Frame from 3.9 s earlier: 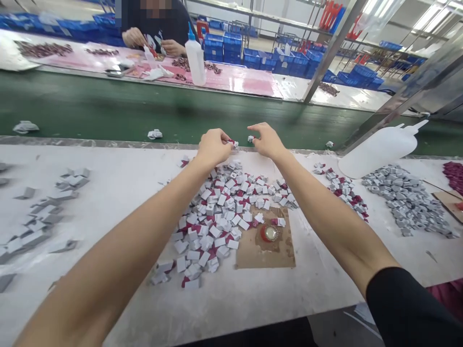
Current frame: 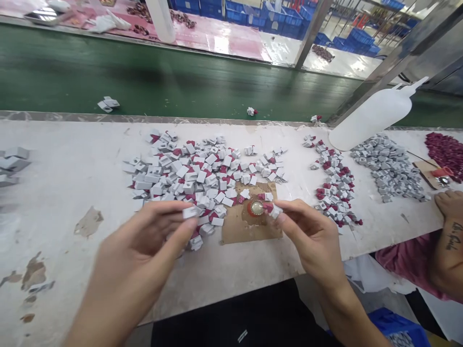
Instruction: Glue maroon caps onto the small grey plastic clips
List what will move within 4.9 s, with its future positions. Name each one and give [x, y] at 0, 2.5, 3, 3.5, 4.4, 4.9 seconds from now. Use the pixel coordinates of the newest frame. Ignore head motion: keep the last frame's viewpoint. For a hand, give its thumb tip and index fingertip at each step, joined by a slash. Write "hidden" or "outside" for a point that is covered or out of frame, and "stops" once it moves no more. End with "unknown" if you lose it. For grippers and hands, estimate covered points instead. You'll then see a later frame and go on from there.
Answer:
grey clip with maroon cap: [273, 209] [144, 95] stops
grey clip with maroon cap: [252, 112] [276, 217] [258, 212] [265, 208] [245, 204] [191, 100]
small grey plastic clip: hidden [11, 220] hidden hidden [245, 201] hidden
right hand: [275, 213]/[271, 203] [283, 221]/[285, 212] [269, 216]/[263, 210] [275, 211]/[272, 202] [258, 205]/[253, 195] [211, 115]/[203, 106]

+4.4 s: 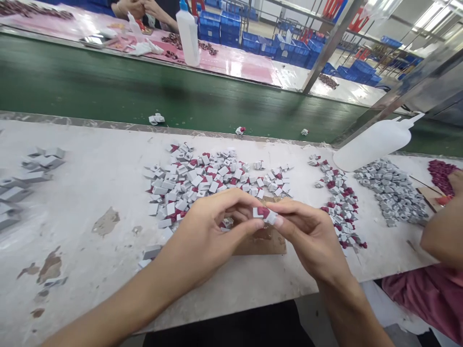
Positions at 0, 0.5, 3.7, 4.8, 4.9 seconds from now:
grey clip with maroon cap: [268, 216] [214, 124] [138, 125] stops
grey clip with maroon cap: [240, 130] hidden [280, 223] [270, 236] [266, 241]
small grey plastic clip: hidden hidden [188, 228] [258, 231] [256, 235]
left hand: [264, 218]/[267, 215] [214, 130]/[213, 124] [205, 235]/[203, 224] [270, 236]/[267, 230] [272, 240]/[268, 236]
right hand: [270, 217]/[265, 208] [227, 130]/[220, 123] [279, 230]/[279, 214] [266, 243]/[268, 227] [266, 246]/[264, 230]

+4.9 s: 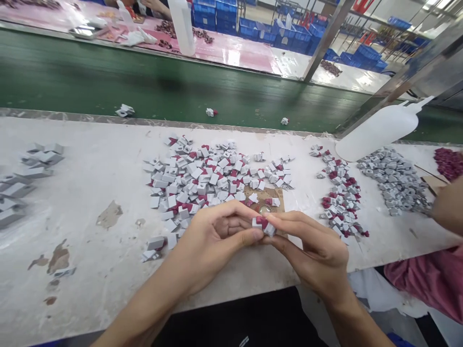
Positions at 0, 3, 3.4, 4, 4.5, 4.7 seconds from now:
grey clip with maroon cap: [211, 112] [274, 215] [285, 203] [269, 208] [135, 131] [155, 113]
small grey plastic clip: hidden hidden [205, 199] [254, 206] hidden hidden
right hand: [267, 235]/[264, 218] [278, 218]/[272, 215] [287, 206]/[283, 195] [267, 211]/[263, 198] [196, 128]/[185, 116] [150, 88]/[161, 93]

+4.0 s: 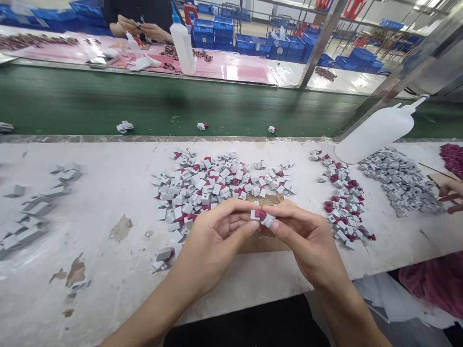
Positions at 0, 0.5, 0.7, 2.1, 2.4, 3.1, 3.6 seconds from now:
grey clip with maroon cap: [265, 218] [145, 154] [162, 133] [170, 124] stops
grey clip with maroon cap: [203, 126] [203, 126] hidden [280, 215] [273, 219] stops
small grey plastic clip: hidden hidden hidden hidden hidden [184, 213] [260, 216]
left hand: [265, 218]/[267, 214] [174, 162]/[169, 155] [173, 140]/[166, 137] unknown
right hand: [267, 219]/[262, 206] [198, 142]/[188, 132] [156, 108]/[165, 112] [286, 216]/[284, 211] [280, 224]/[273, 219] [281, 220]/[277, 214] [279, 220]/[275, 211]

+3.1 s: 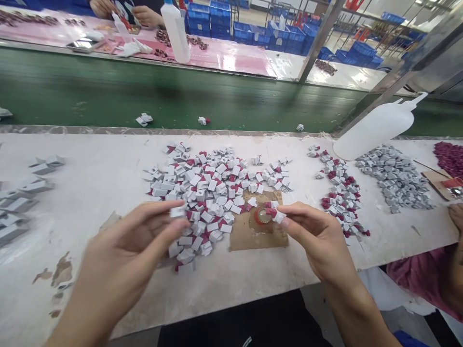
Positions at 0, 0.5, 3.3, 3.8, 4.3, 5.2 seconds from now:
grey clip with maroon cap: [276, 215] [274, 219] [37, 114] stops
grey clip with maroon cap: [204, 120] [204, 120] [270, 221] [275, 213] [263, 220] [181, 101]
grey clip with maroon cap: [300, 127] [300, 127] [300, 127] [300, 127] [300, 127] [253, 145]
small grey plastic clip: [177, 211] [257, 214] hidden hidden hidden hidden
small grey plastic clip: hidden hidden hidden [235, 214] [254, 215] hidden
left hand: [202, 220]/[195, 209] [265, 219]/[265, 213] unknown
right hand: [278, 218]/[275, 212] [276, 218]/[272, 210] [277, 221]/[271, 217] [280, 213]/[275, 203] [267, 217]/[260, 207] [212, 116]/[211, 116]

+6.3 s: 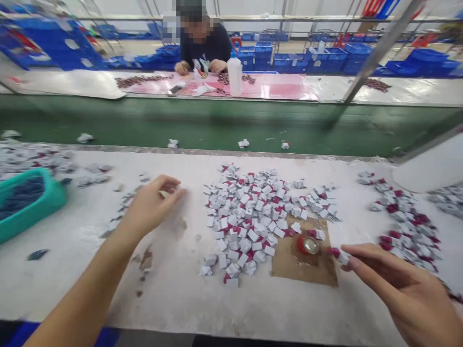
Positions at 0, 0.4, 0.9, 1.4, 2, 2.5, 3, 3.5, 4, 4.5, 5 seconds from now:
grey clip with maroon cap: [339, 255] [329, 251] [332, 251] [349, 246] [340, 247] [332, 252] [230, 172] [262, 142] [242, 150] stops
grey clip with maroon cap: [285, 146] [285, 146] [285, 146] [285, 146] [285, 146] [285, 146] [285, 146] [290, 152] [312, 202] [337, 258] [326, 255]
small grey plastic clip: hidden [192, 216] [205, 215] [222, 214] [305, 236] [304, 239] hidden hidden hidden hidden hidden
small grey plastic clip: hidden hidden hidden hidden hidden hidden hidden hidden hidden [160, 204] [183, 216]
left hand: [185, 189]/[180, 187] [196, 219]/[197, 213] unknown
right hand: [345, 260]/[343, 253] [333, 254]/[326, 250] [332, 253]/[323, 250] [346, 243]/[338, 235] [326, 238]/[319, 230] [318, 246]/[313, 237] [229, 143]/[221, 137] [295, 154]/[294, 153] unknown

